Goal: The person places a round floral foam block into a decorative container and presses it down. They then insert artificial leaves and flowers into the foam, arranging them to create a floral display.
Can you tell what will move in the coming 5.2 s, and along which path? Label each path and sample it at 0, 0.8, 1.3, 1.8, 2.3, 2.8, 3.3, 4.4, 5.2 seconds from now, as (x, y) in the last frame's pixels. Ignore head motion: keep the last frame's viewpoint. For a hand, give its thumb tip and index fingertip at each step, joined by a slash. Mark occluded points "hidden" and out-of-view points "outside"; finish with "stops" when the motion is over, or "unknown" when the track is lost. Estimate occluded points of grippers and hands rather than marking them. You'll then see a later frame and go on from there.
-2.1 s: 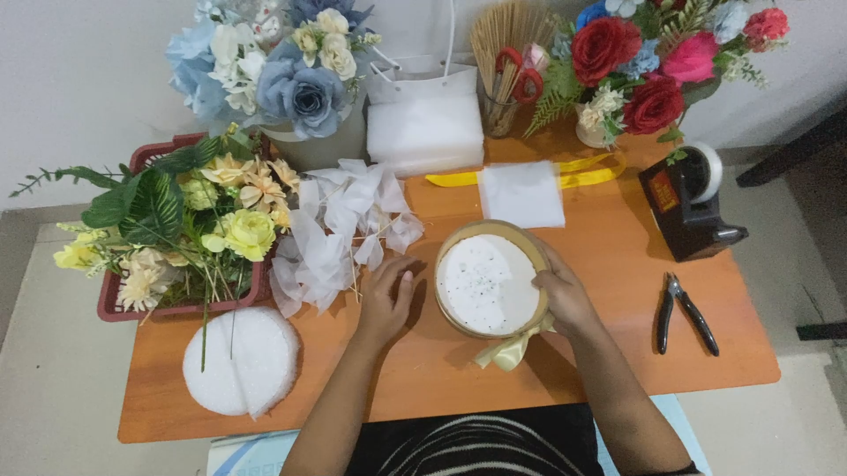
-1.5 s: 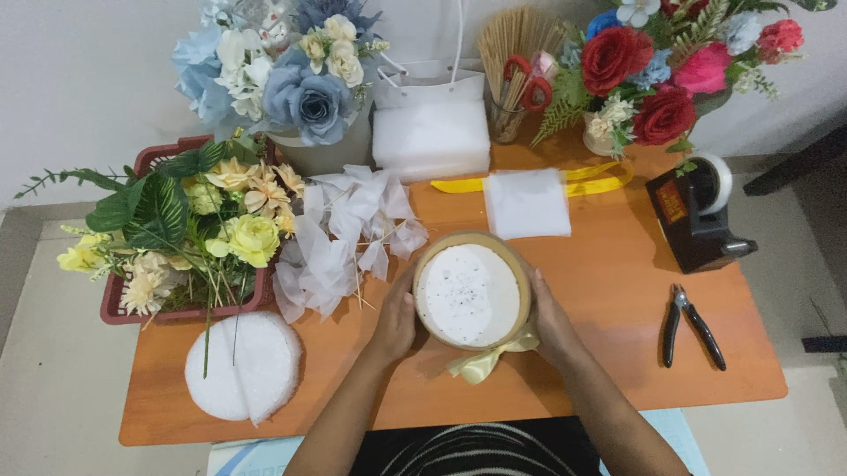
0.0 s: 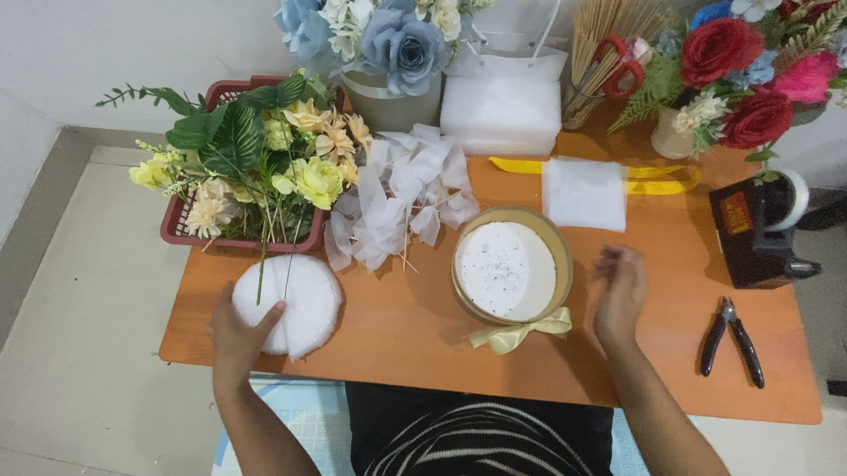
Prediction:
round tan container with ribbon bow: (512, 268) (512, 268) (512, 268) (512, 268) (512, 268) (512, 268) (512, 268) (521, 276) (528, 275)
white half-round foam block: (261, 304) (347, 331) (415, 310) (308, 310) (302, 290) (336, 264) (449, 247) (492, 261) (492, 257)
white half-round foam block: (314, 307) (399, 334) (481, 320) (408, 333) (399, 355) (515, 347) (597, 259) (604, 257) (604, 257)
left hand: (283, 302)/(251, 289) (370, 338)/(325, 304) (442, 327)/(384, 254) (334, 310)/(274, 274) (309, 293)/(265, 254) (301, 247)/(306, 232) (433, 216)/(430, 210) (458, 230)/(468, 212) (483, 249)/(476, 222)
right hand: (630, 256)/(608, 251) (407, 340)/(422, 325) (489, 344)/(516, 279) (423, 345)/(435, 284) (408, 346)/(404, 275) (543, 333)/(521, 276) (618, 255)/(626, 239) (499, 258)/(529, 210) (506, 258)/(526, 213)

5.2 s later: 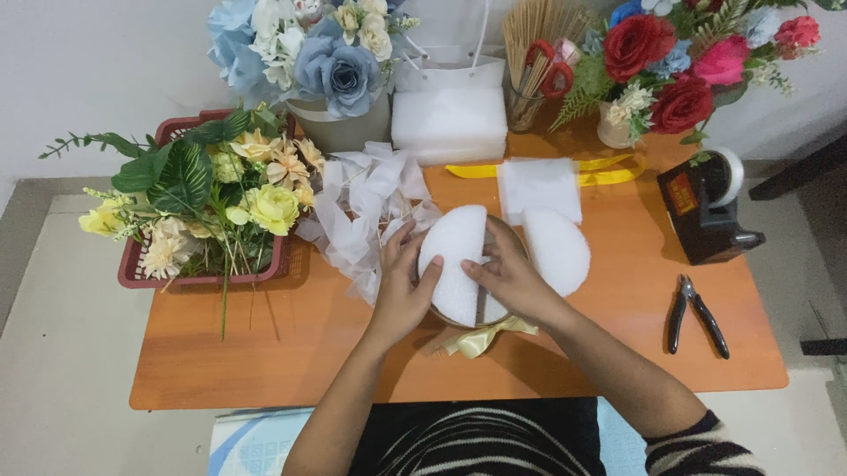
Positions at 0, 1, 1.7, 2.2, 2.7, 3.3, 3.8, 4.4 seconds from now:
white half-round foam block: (559, 251) (559, 251) (557, 253) (572, 229) (496, 256) (493, 258) stops
left hand: (439, 257)/(431, 231) (440, 260)/(428, 225) (434, 242)/(421, 212) (438, 240)/(424, 212) (437, 242)/(423, 213) (436, 240)/(426, 215) (438, 241)/(428, 217) (448, 245)/(427, 220)
right hand: (465, 262)/(481, 216) (451, 267)/(477, 228) (554, 241)/(593, 218) (557, 239)/(601, 191) (478, 267)/(508, 206) (473, 268)/(506, 206) stops

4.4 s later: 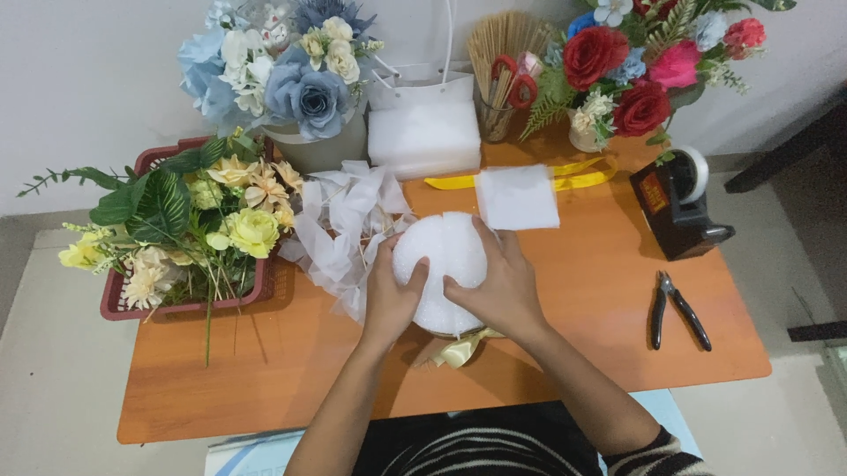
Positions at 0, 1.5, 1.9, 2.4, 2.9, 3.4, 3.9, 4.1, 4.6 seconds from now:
white half-round foam block: (466, 270) (475, 274) (475, 274) (472, 273) (464, 281) stops
left hand: (423, 257)/(403, 234) (431, 244)/(417, 229) (427, 236)/(416, 229) (427, 241)/(413, 229) (441, 265)/(436, 227) (445, 265)/(438, 228) (445, 277)/(439, 232) stops
right hand: (443, 281)/(477, 217) (455, 244)/(467, 219) (454, 245)/(465, 217) (456, 245)/(468, 213) (453, 262)/(447, 233) (455, 268)/(451, 238) (455, 278)/(453, 245) (458, 298)/(459, 250) (461, 298)/(456, 259)

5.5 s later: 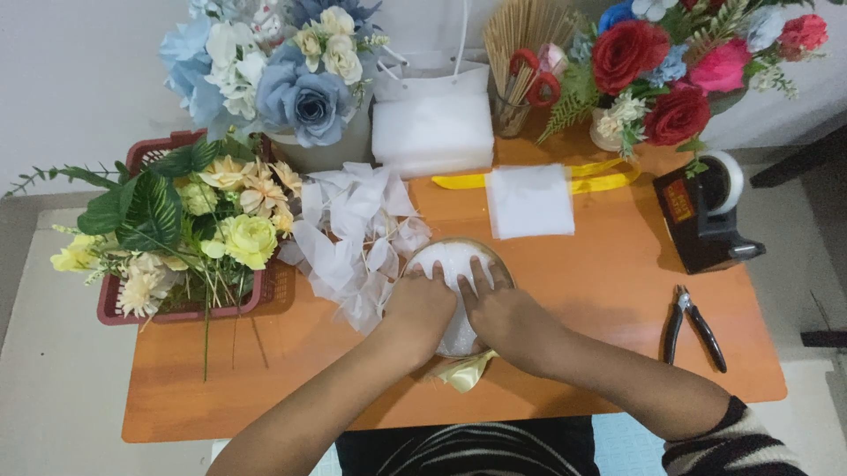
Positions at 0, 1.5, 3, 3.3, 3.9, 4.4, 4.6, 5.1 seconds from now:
round tan container with ribbon bow: (458, 299) (461, 298) (462, 311) (463, 314) (486, 295) (488, 292) (484, 291) (490, 285)
white half-round foam block: (435, 290) (435, 302) (435, 317) (437, 319) (459, 310) (459, 308) (457, 308) (465, 284)
white half-round foam block: (471, 288) (483, 302) (484, 317) (483, 321) (502, 288) (506, 278) stops
left hand: (428, 321)/(438, 278) (432, 259)/(426, 249) (445, 305)/(412, 252) (442, 305)/(423, 270) (447, 281)/(431, 258) (435, 271)/(439, 256) (437, 268)/(439, 249) (465, 245)/(455, 241)
right hand: (475, 344)/(463, 281) (437, 266)/(454, 242) (448, 298)/(461, 247) (455, 310)/(459, 242) (469, 291)/(449, 276) (460, 278)/(452, 275) (461, 279)/(448, 271) (478, 306)/(474, 295)

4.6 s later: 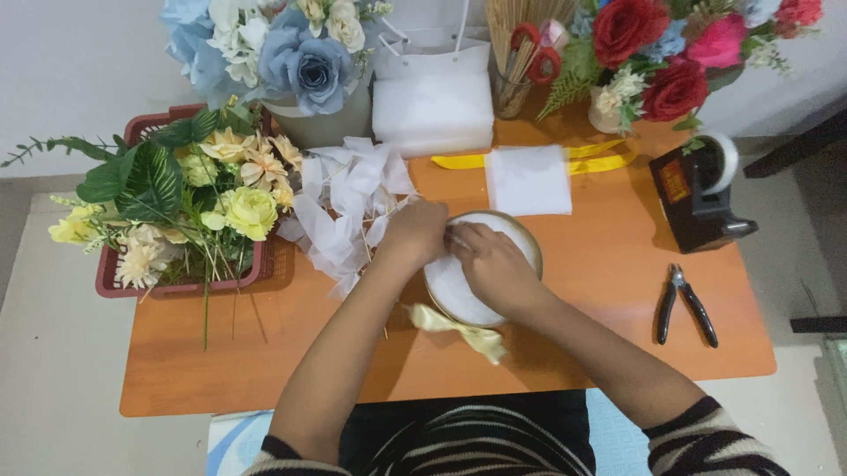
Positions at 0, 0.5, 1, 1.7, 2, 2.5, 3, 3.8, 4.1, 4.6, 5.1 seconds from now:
white half-round foam block: (457, 283) (465, 259) (466, 254) (453, 265) (454, 259) (455, 272) (457, 269) (452, 270) (452, 270) (455, 271) (451, 259)
white half-round foam block: (506, 254) (510, 260) (511, 233) (507, 274) (512, 264) (489, 288) (491, 260) (492, 292) (482, 269) (491, 307) (484, 300)
left hand: (437, 243)/(439, 225) (465, 219)/(455, 217) (466, 225)/(458, 222) (465, 233)/(455, 223) (468, 229)/(460, 217) (467, 228)/(463, 210) (499, 215)/(487, 221) (456, 220)/(451, 230) (455, 219)/(451, 229) (464, 259)/(436, 213) (439, 265)/(443, 210)
right hand: (461, 253)/(448, 246) (477, 279)/(474, 268) (465, 283)/(466, 261) (454, 285)/(454, 276) (443, 294)/(452, 272) (507, 270)/(490, 260) (491, 280)/(487, 266) (486, 245)/(473, 227) (483, 241)/(473, 222) (490, 273)/(478, 231) (491, 293)/(483, 240)

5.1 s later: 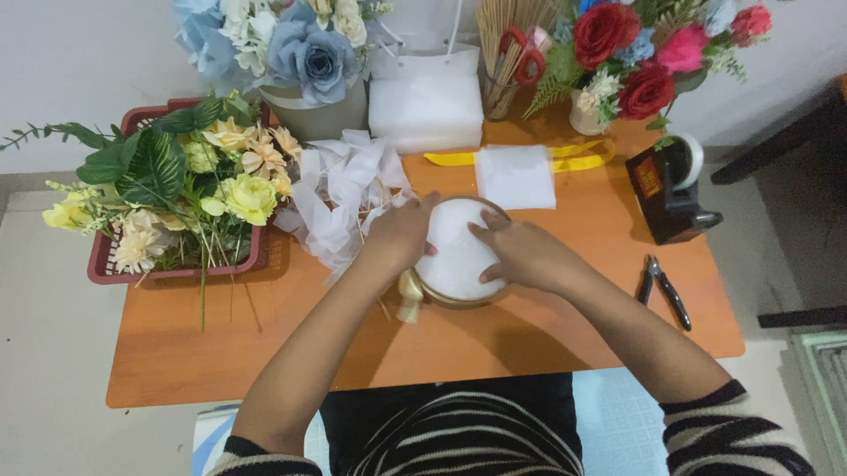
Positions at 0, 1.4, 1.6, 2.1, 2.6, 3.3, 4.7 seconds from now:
round tan container with ribbon bow: (463, 254) (464, 252) (465, 250) (460, 250) (468, 249) (498, 255) (478, 244)
white half-round foam block: (480, 254) (468, 257) (466, 242) (457, 238) (479, 257) stops
left hand: (431, 251)/(434, 200) (454, 219)/(459, 205) (453, 219)/(461, 205) (452, 216)/(458, 208) (428, 210)/(426, 201) (312, 233)/(303, 225) (178, 212)/(175, 206)
right hand: (481, 276)/(472, 227) (478, 226)/(464, 208) (477, 219)/(465, 205) (474, 225)/(464, 209) (501, 228)/(505, 202) (512, 201)/(490, 198) (510, 205)/(506, 207)

